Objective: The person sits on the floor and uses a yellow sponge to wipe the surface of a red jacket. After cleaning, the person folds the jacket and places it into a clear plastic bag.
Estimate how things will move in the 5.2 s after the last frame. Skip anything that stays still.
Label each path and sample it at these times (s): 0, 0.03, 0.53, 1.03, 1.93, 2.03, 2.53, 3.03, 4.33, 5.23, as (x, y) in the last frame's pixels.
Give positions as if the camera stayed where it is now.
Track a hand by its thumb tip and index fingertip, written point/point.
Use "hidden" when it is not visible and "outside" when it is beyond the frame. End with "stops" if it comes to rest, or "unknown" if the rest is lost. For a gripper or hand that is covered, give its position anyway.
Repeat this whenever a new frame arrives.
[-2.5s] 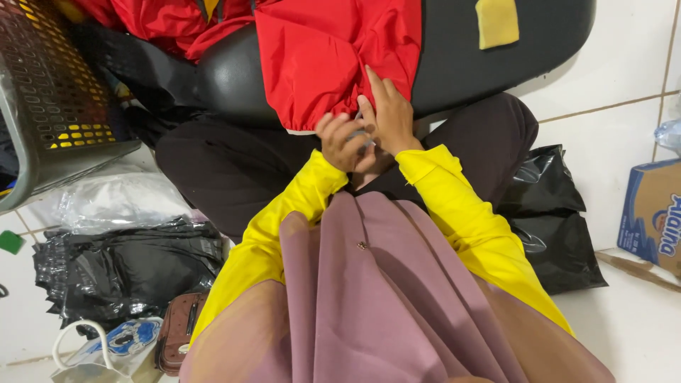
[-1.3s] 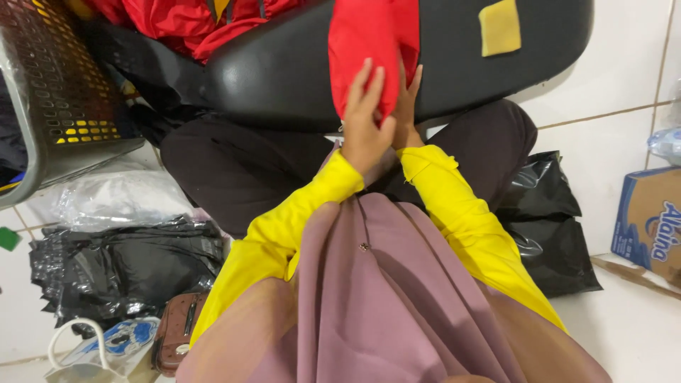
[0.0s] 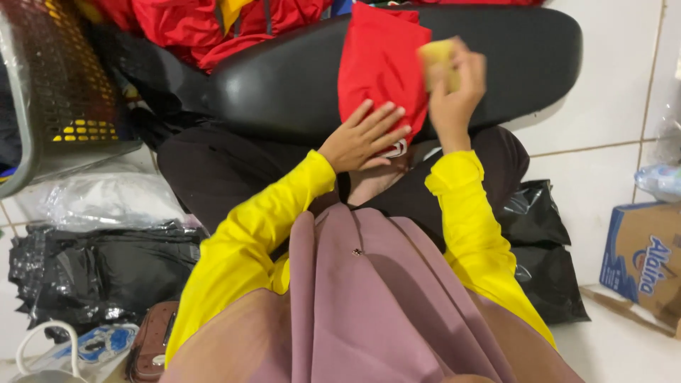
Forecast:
red jacket: (383, 72) (381, 74) (376, 77) (381, 89) (377, 85) (381, 82) (386, 85) (427, 84) (373, 71) (370, 63)
yellow sponge: (439, 66) (415, 73) (430, 45) (408, 48) (378, 52) (441, 42) (480, 56) (530, 79) (431, 39) (404, 55)
left hand: (394, 165)/(410, 128) (389, 164)/(405, 130) (379, 156)/(394, 136) (372, 138)/(393, 134) (377, 142)/(395, 136) (375, 139)/(395, 135) (377, 139)/(398, 134) (370, 90)/(353, 60) (315, 66)/(311, 66) (361, 110)/(325, 52)
right hand: (443, 63)/(449, 47) (421, 80)/(422, 67) (421, 55)/(431, 47) unknown

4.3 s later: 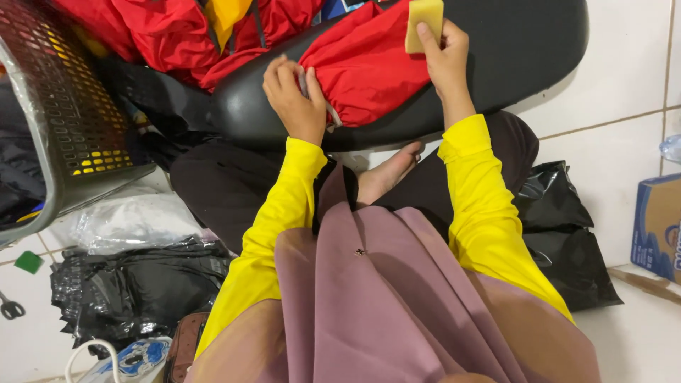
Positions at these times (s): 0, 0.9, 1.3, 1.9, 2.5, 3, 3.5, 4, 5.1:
red jacket: (367, 66) (364, 58) (369, 60) (378, 56) (382, 76) (380, 98) (363, 101) (350, 106) (333, 113)
yellow sponge: (424, 26) (397, 45) (427, 19) (477, 29) (486, 47) stops
left hand: (307, 69)/(303, 70) (360, 107)/(317, 53) (359, 110)/(321, 55) (364, 100)/(320, 52) (364, 72)/(354, 67) (359, 103)/(355, 101) (327, 114)/(328, 112) (320, 111)/(317, 107) (186, 220)/(164, 218)
right hand: (422, 23)/(424, 31) (399, 49)/(409, 63) (419, 25)/(433, 37) (473, 28)/(484, 43) (400, 90)/(429, 73) (408, 108)/(413, 88) (394, 107)/(393, 123) (340, 113)/(338, 77) (330, 97)/(343, 77)

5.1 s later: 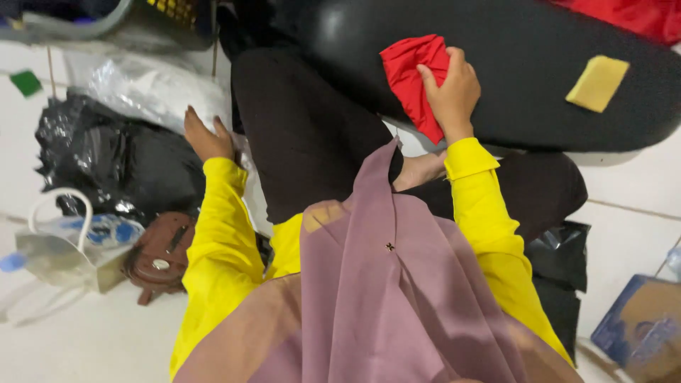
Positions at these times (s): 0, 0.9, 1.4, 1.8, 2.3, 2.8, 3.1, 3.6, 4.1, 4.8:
red jacket: (416, 83) (423, 101) (514, 93) (498, 93) (491, 106) (483, 95) (495, 87) (530, 102) (473, 126) (445, 113)
clear plastic bag: (165, 98) (369, 43) (386, 67) (376, 71) (365, 75) (369, 63) (393, 44) (391, 51) (366, 43) (357, 43)
left hand: (213, 118)/(194, 105) (396, 91)/(393, 88) (401, 70)/(400, 58) unknown
right hand: (422, 65)/(445, 52) (422, 84)/(439, 81) (530, 71)/(568, 62) (517, 88)/(545, 62) (516, 88)/(520, 80) (499, 80)/(515, 69) (512, 76)/(515, 69) (578, 84)/(558, 71) (489, 118)/(492, 82) (457, 94)/(454, 82)

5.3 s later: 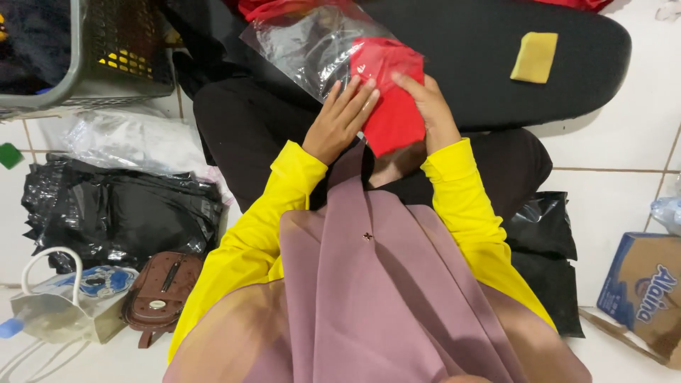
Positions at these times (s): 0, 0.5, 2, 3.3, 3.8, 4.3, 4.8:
red jacket: (388, 94) (375, 82) (377, 75) (373, 51) (384, 56) (385, 72) (394, 73)
clear plastic bag: (325, 53) (341, 63) (372, 79) (382, 74) (390, 85) (388, 72) (404, 68)
left hand: (360, 108)/(377, 94) (377, 129)/(394, 115) (400, 168)/(414, 153) (365, 114)/(368, 113) (354, 117)/(350, 120) (342, 98)/(344, 103) (353, 80)/(347, 91)
right hand: (394, 75)/(390, 72) (393, 76)/(386, 74) (380, 106)/(386, 115) (475, 102)/(471, 93) (440, 95)/(445, 98) (436, 106)/(425, 115) (438, 92)/(458, 69)

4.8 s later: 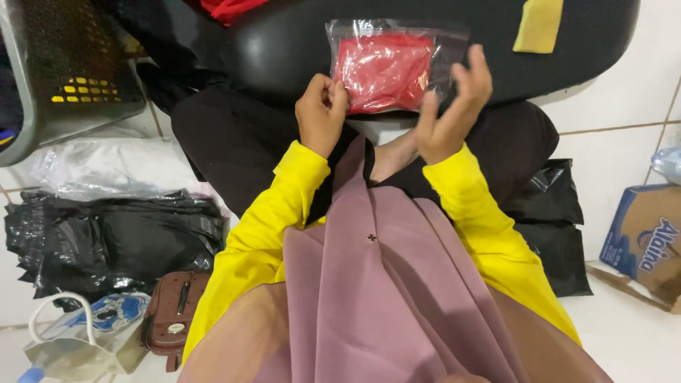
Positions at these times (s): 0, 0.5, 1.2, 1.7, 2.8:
red jacket: (383, 72) (380, 57) (373, 52) (382, 53) (372, 72)
clear plastic bag: (394, 66) (387, 58) (373, 52) (382, 53) (370, 72)
left hand: (340, 85)/(335, 98) (405, 75)/(399, 27) (366, 65)/(356, 25) (372, 62)/(352, 19) (163, 238)/(135, 245)
right hand: (434, 94)/(455, 68) (352, 57)/(368, 17) (346, 64)/(352, 28) (350, 63)/(352, 27) (382, 72)/(407, 30)

